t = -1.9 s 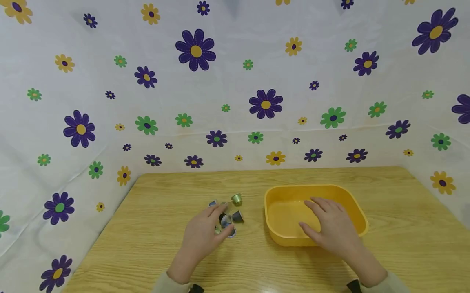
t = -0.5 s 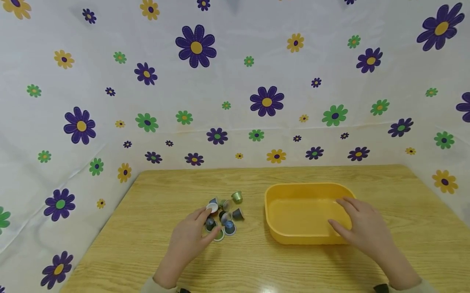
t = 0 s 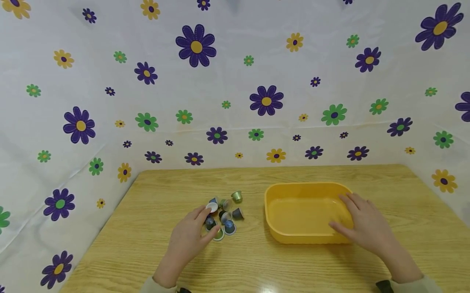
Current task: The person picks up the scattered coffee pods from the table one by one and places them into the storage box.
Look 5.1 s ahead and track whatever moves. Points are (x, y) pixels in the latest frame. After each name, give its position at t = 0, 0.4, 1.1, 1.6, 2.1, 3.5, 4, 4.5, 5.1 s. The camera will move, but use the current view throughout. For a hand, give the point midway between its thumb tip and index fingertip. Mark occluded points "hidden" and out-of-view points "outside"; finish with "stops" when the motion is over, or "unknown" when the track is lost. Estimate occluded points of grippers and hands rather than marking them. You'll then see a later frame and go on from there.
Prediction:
left hand: (210, 213) (210, 213) (206, 210) (200, 206) (195, 206) (199, 213) (199, 214) (197, 214) (196, 208)

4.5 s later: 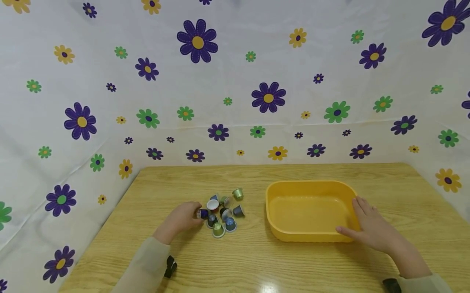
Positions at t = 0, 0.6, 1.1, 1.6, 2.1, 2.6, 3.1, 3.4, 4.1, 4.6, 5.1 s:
purple coffee pod: (203, 214) (201, 209) (198, 206) (200, 201) (205, 199) (211, 197) (217, 197) (221, 196) (235, 194) (246, 193) (259, 193)
left hand: (198, 211) (197, 206) (195, 201) (196, 197) (199, 195) (202, 194) (209, 195) (213, 194) (225, 193) (237, 191) (248, 191)

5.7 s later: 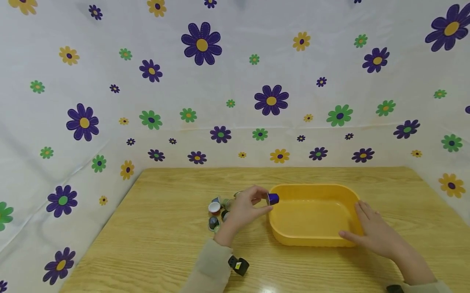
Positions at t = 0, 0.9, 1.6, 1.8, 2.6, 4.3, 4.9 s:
purple coffee pod: (273, 199) (289, 204) (300, 207) (303, 207) (320, 209) (344, 213) (334, 229)
left hand: (261, 196) (276, 203) (287, 205) (290, 205) (306, 206) (329, 209) (328, 209)

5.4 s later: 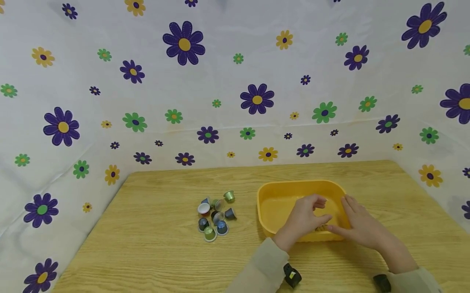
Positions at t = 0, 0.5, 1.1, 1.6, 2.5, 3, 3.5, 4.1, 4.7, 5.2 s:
left hand: (317, 206) (316, 205) (307, 203) (293, 201) (267, 201) (248, 200) (235, 195) (229, 201) (229, 210) (229, 218)

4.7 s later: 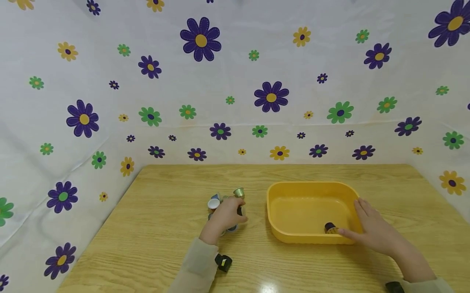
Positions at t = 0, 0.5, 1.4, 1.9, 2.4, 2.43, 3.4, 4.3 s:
dark gray-blue coffee pod: (240, 211) (242, 218) (242, 217) (242, 214) (247, 218) (247, 218) (248, 222) (248, 223)
left hand: (240, 207) (239, 215) (241, 215) (241, 210) (242, 211) (242, 211) (242, 219) (242, 220)

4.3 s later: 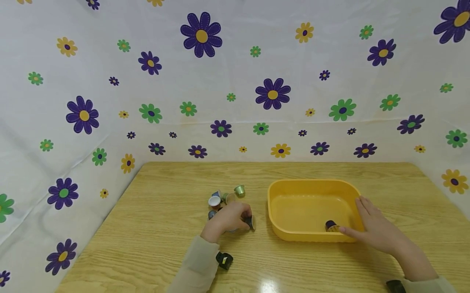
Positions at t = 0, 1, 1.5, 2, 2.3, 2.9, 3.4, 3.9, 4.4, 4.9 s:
dark gray-blue coffee pod: (249, 221) (252, 202) (256, 201) (267, 196) (278, 198) (297, 203) (309, 209) (315, 213) (316, 216) (312, 229)
left hand: (243, 218) (247, 200) (249, 198) (260, 194) (270, 196) (287, 200) (299, 206) (305, 210) stops

